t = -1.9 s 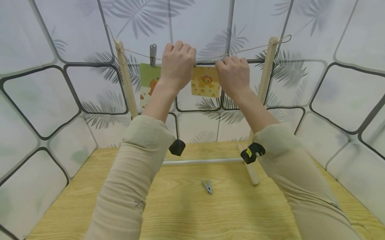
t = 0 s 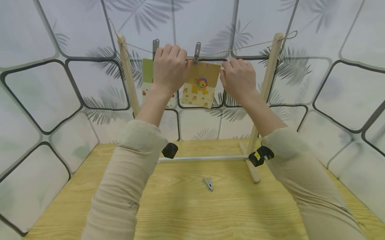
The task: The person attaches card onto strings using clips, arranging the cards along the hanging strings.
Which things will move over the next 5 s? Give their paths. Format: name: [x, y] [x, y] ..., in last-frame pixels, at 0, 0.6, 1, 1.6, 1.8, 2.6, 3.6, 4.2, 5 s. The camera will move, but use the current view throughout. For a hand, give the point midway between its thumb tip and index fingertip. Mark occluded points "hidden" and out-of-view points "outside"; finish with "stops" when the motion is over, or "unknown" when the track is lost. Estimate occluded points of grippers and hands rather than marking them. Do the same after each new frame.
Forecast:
left hand: [187, 58] [180, 75] [180, 82] [180, 99] [180, 108] [184, 135] [197, 164] [206, 179] [208, 183]
right hand: [224, 67] [236, 80] [244, 90] [260, 107] [267, 114] [284, 134] [298, 156] [299, 166] [297, 168]

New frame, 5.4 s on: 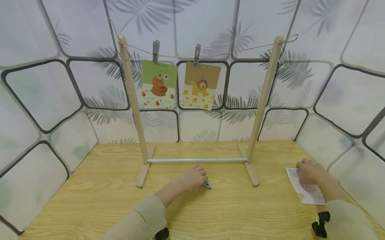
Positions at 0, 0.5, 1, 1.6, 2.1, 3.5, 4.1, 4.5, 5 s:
gray clothespin clip: [206, 184] [207, 182] [208, 182] [207, 181] [206, 179] [204, 164] [204, 160] [202, 152] [205, 138]
pale pink pig card: [307, 186] [309, 184] [308, 184] [300, 172] [286, 156] [253, 155] [246, 154] [244, 151] [245, 148]
left hand: [204, 182] [206, 179] [206, 179] [204, 177] [203, 175] [203, 162] [203, 158] [201, 150] [204, 137]
right hand: [298, 171] [298, 173] [305, 169] [305, 156] [297, 149] [267, 145] [261, 143] [261, 140] [259, 136]

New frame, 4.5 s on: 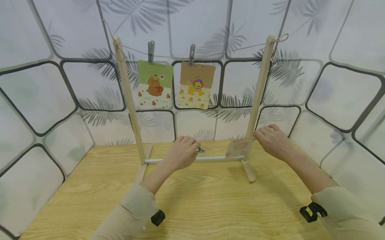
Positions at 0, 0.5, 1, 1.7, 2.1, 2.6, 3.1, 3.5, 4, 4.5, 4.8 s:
gray clothespin clip: [199, 150] [201, 137] [205, 121] [211, 96] [214, 86] [216, 72] [213, 56] [210, 56] [214, 57] [223, 55] hidden
pale pink pig card: [239, 148] [240, 145] [239, 137] [238, 124] [237, 113] [238, 103] [237, 98] [236, 97] [237, 95] [235, 89] [234, 84]
left hand: [198, 149] [200, 136] [206, 119] [210, 95] [212, 85] [213, 70] [207, 56] [207, 55] [209, 55] [217, 53] [221, 52]
right hand: [256, 137] [254, 133] [256, 126] [256, 111] [255, 102] [256, 92] [257, 86] [255, 85] [255, 82] [254, 74] [252, 69]

